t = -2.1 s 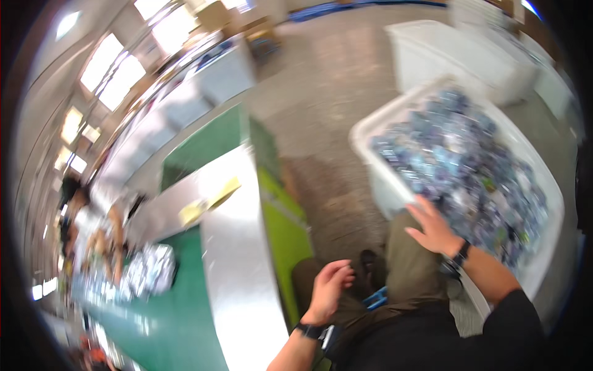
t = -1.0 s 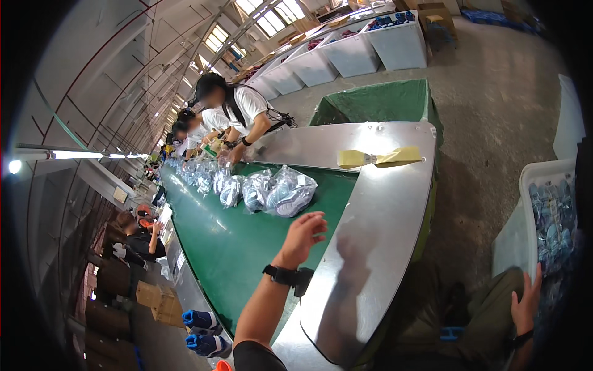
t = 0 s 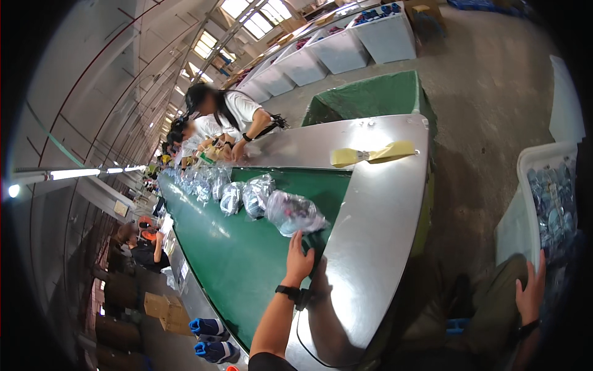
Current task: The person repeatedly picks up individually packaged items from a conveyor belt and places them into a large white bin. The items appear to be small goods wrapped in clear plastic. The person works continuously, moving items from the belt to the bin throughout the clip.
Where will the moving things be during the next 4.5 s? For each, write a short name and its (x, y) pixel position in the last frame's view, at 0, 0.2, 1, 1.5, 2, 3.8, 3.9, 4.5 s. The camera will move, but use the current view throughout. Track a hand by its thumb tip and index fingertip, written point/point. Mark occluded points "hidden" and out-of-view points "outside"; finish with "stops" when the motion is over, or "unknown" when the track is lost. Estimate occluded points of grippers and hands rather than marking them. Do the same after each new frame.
plastic-bagged pair of blue shoes: (295, 213) (293, 235) (320, 226) (510, 295) hidden hidden hidden hidden
left hand: (310, 248)/(300, 231) (284, 258)/(285, 250) (295, 236)/(309, 226) (476, 297)/(482, 289) (461, 290)/(466, 288) (465, 283)/(470, 280) (466, 282)/(471, 280) (301, 216)/(305, 214)
right hand: (523, 283)/(532, 263) (523, 284)/(531, 264) (520, 284)/(531, 265) (473, 322)/(484, 296) unknown

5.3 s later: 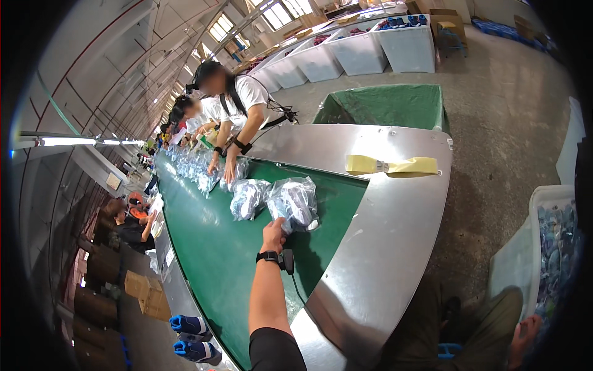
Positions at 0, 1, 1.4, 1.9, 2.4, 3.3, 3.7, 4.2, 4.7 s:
plastic-bagged pair of blue shoes: (294, 204) (336, 264) (395, 274) (520, 330) hidden hidden hidden hidden hidden
left hand: (283, 218)/(282, 221) (305, 267)/(295, 251) (362, 278)/(360, 254) (478, 330)/(482, 310) (455, 327)/(463, 317) (423, 298)/(433, 300) (424, 302)/(433, 304) (423, 302)/(429, 306) (421, 299)/(428, 304)
right hand: (521, 329)/(525, 327) (515, 329)/(520, 325) (512, 331)/(521, 321) (473, 354)/(483, 336) unknown

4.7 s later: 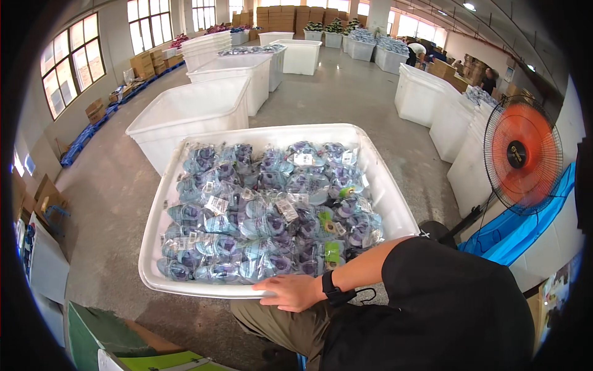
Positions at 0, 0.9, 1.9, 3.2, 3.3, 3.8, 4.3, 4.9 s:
right hand: (281, 308)/(265, 302) (280, 307)/(262, 301) (276, 311)/(257, 304) (291, 288)/(274, 284) unknown

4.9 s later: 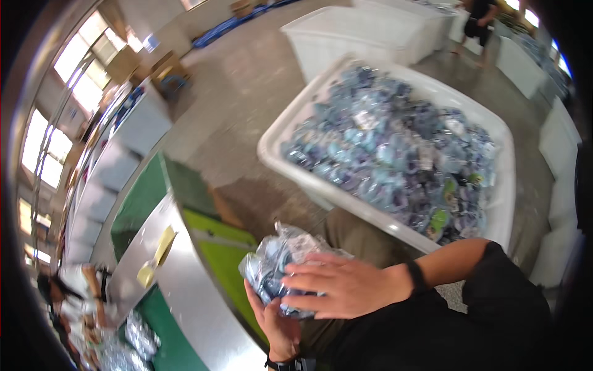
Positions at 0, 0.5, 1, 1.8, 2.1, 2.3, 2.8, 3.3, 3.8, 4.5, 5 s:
plastic-bagged pair of blue shoes: (283, 267) (340, 206) (415, 102) (411, 122) stops
left hand: (276, 303)/(251, 276) (302, 293)/(290, 269) (215, 333)/(202, 325) (215, 335)/(207, 330) (217, 335)/(209, 329) (218, 334)/(210, 329) (215, 341)/(212, 336) (214, 342)/(210, 336) (211, 342)/(207, 336) stops
right hand: (318, 314)/(288, 299) (365, 235)/(344, 207) (430, 122)/(425, 99) (413, 140)/(406, 128) (401, 136)/(400, 117) (353, 193)/(345, 173) (341, 232)/(329, 218) stops

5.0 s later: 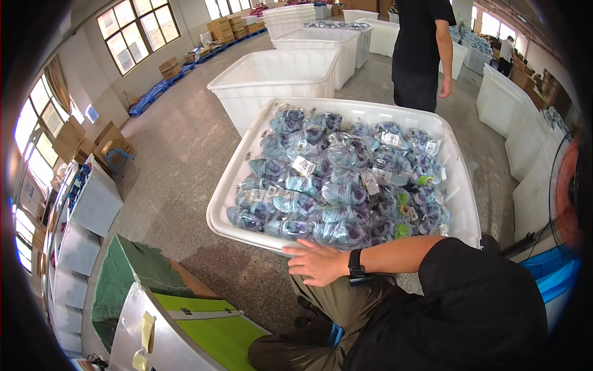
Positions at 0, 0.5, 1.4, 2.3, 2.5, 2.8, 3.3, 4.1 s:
plastic-bagged pair of blue shoes: hidden hidden outside outside outside outside (268, 323) (348, 99)
left hand: outside outside outside outside outside outside (250, 350)/(245, 335) (261, 368)/(260, 358)
right hand: (306, 281)/(293, 273) (305, 282)/(292, 273) (315, 271)/(301, 262) (306, 280)/(304, 274) (311, 277)/(298, 266) (307, 276)/(293, 267) (297, 360)/(259, 348) (370, 114)/(365, 94)

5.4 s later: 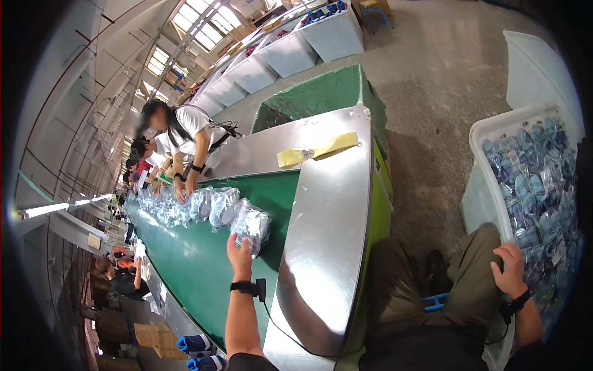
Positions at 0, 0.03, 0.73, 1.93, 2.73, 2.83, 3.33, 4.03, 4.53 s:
plastic-bagged pair of blue shoes: (250, 225) (251, 225) (268, 279) (458, 249) hidden hidden hidden hidden hidden
plastic-bagged pair of blue shoes: (223, 208) (223, 208) (223, 208) (223, 208) (223, 208) (223, 208) (223, 208) (223, 208) (246, 208)
left hand: (245, 239)/(235, 234) (247, 238)/(237, 232) (246, 295)/(257, 286) (425, 272)/(416, 236) (424, 272)/(425, 258) (411, 270)/(414, 255) (380, 263)/(386, 252) (281, 248)/(281, 241) (236, 212)/(227, 211)
right hand: (496, 265)/(499, 253) (496, 265)/(499, 253) (495, 265)/(497, 254) (447, 309)/(455, 284) unknown

